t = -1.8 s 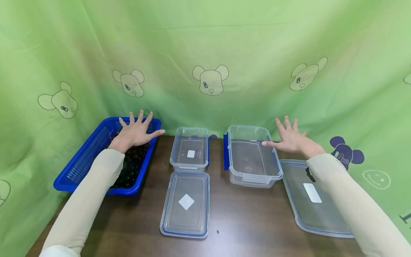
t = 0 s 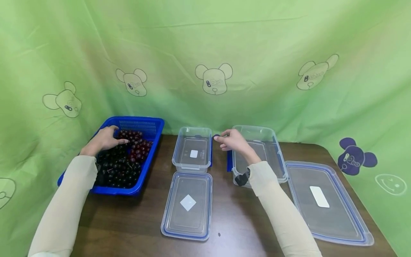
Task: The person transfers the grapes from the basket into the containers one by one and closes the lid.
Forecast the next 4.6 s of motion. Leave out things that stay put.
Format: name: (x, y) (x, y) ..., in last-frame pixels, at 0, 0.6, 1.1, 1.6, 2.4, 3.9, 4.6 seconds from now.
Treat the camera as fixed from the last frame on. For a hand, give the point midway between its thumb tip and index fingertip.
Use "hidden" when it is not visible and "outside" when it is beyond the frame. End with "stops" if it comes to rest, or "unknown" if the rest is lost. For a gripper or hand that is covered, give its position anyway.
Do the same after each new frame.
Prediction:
small red grape bunch: (130, 136) (130, 136) (130, 136) (130, 136) (134, 137) (131, 131) (133, 122)
left hand: (133, 133) (139, 133) (139, 136) (141, 137) (140, 137) (140, 131) (144, 119)
right hand: (229, 137) (223, 142) (219, 147) stops

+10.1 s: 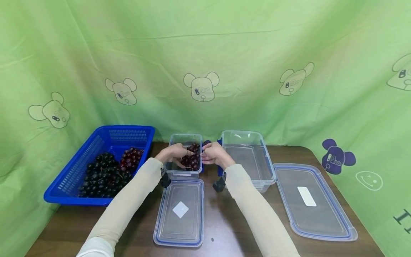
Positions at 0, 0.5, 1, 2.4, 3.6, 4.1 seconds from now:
left hand: (201, 153) (198, 148) (176, 141) (116, 171) (112, 170) (111, 167)

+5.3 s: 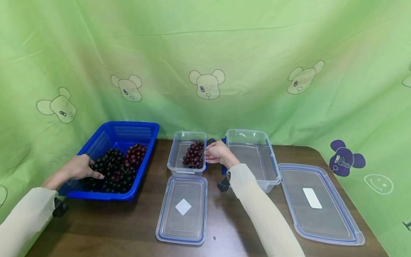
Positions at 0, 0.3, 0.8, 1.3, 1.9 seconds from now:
black grape bunch: (95, 175) (93, 169) (101, 146) (115, 133) (140, 126)
left hand: (107, 174) (110, 161) (109, 141) (121, 128) (145, 120)

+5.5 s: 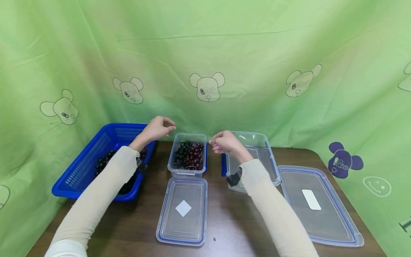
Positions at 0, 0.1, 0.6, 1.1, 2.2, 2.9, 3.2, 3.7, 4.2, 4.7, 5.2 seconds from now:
large red grape bunch: (142, 155) (142, 155) (142, 155) (142, 155) (142, 155) (135, 156) (136, 156) (136, 155) (137, 152) (134, 150) (135, 142)
left hand: (187, 127) (182, 127) (160, 135) (149, 140) (151, 146) (150, 152) (150, 158) (150, 157) (150, 153) (147, 141) (148, 133)
right hand: (222, 142) (227, 137) (260, 135) (284, 142) (284, 152) (281, 154) stops

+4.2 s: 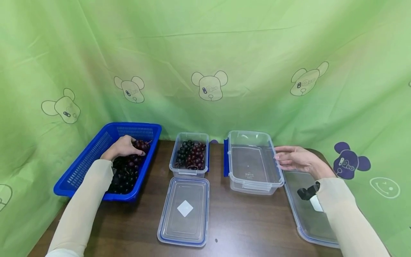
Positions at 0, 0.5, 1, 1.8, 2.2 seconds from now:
large red grape bunch: (137, 154) (135, 151) (137, 144) (139, 125) (142, 120)
left hand: (152, 152) (148, 141) (150, 132) (150, 114) (154, 108)

